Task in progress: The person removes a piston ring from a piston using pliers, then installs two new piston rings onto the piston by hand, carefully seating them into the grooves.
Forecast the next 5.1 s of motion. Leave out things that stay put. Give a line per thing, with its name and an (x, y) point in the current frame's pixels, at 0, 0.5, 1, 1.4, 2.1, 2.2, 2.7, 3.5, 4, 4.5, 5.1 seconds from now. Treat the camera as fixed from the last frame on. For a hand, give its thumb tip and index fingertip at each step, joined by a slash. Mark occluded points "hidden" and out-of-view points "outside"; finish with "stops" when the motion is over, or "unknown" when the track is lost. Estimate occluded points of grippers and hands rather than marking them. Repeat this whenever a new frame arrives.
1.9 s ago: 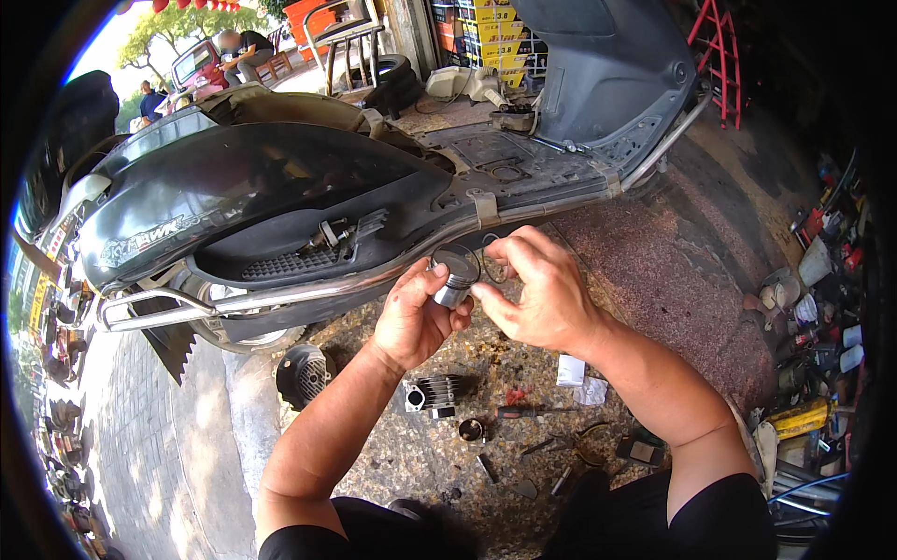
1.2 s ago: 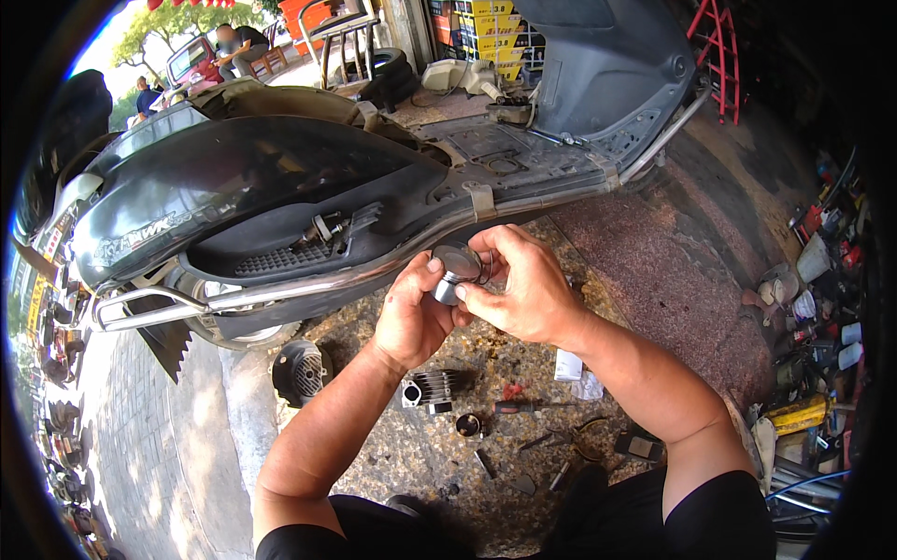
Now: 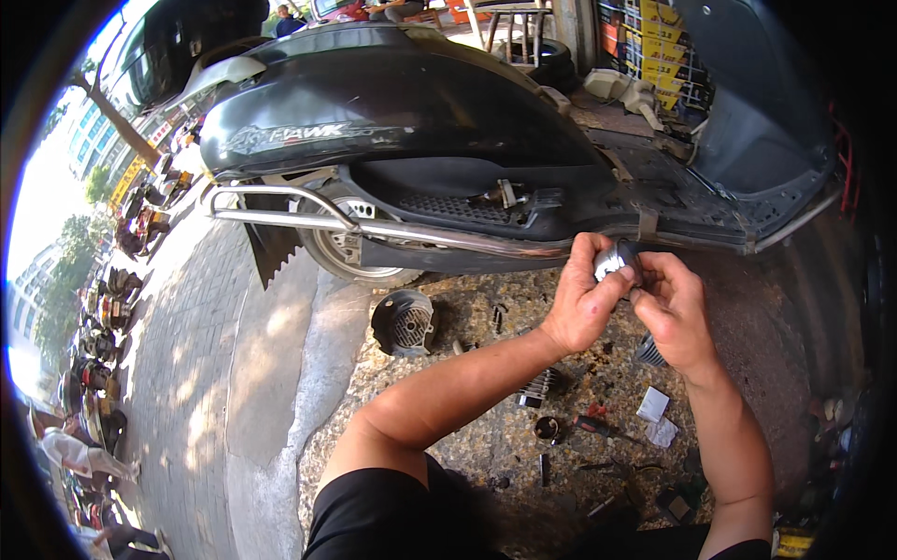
silver metal piston: (615, 263) (618, 246) (611, 245) (600, 275) (603, 278) (602, 279) (602, 272) (608, 276) (604, 275) (610, 293) (611, 299)
thin metal piston ring: (628, 260) (622, 264) (615, 267) (609, 270) (613, 275) (612, 276) (614, 272) (618, 274) (616, 274) (620, 288) (621, 294)
left hand: (624, 271)/(610, 253) (625, 255)/(609, 240) (613, 238)/(603, 233) (586, 245)/(609, 245) (590, 247)/(608, 252) (589, 247)/(608, 253) (610, 273)/(608, 257) (625, 284)/(608, 251) (620, 277)/(603, 264) (610, 259)/(609, 272) (615, 268)/(609, 276)
right hand: (634, 291)/(632, 263) (647, 279)/(632, 245) (640, 279)/(627, 237) (613, 296)/(608, 270) (613, 302)/(607, 284) (612, 303)/(607, 285) (621, 301)/(624, 273) (634, 305)/(633, 291) (631, 304)/(634, 290) (629, 302)/(632, 288) (634, 305)/(637, 299)

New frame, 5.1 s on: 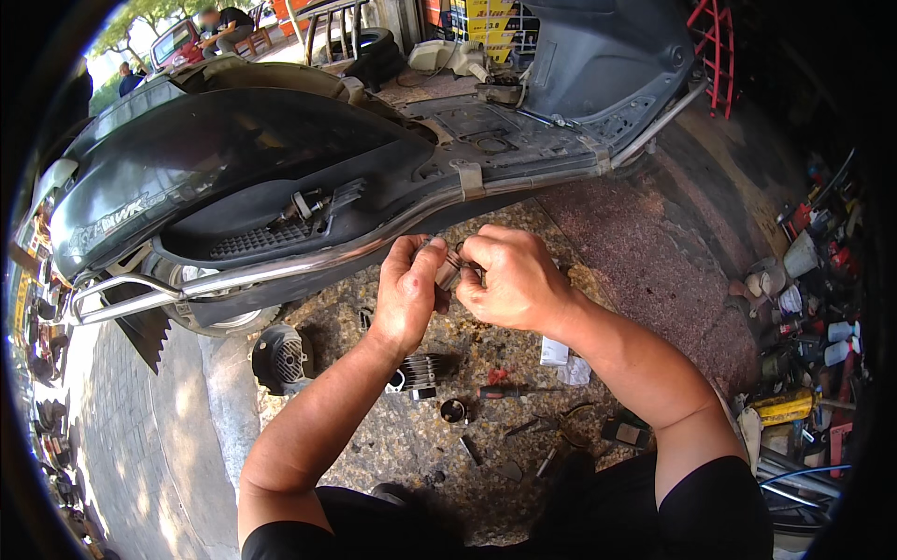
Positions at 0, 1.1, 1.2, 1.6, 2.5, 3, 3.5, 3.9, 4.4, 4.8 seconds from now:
silver metal piston: (447, 272) (456, 259) (459, 263) (465, 268) stops
thin metal piston ring: (455, 263) (471, 255) (473, 257) (478, 263) (480, 271) stops
left hand: (437, 239)/(440, 248) (484, 295)/(438, 235) (485, 297)/(443, 238) (474, 293)/(455, 240) (464, 296)/(453, 246) (473, 297)/(459, 255) (485, 312)/(461, 264) stops
right hand: (474, 269)/(475, 262) (486, 282)/(465, 234) (486, 291)/(463, 236) (489, 295)/(468, 240) (494, 294)/(468, 246) (488, 301)/(472, 250) (485, 300)/(473, 258) (482, 299)/(471, 259) (481, 288)/(475, 262) (498, 295)/(470, 246)

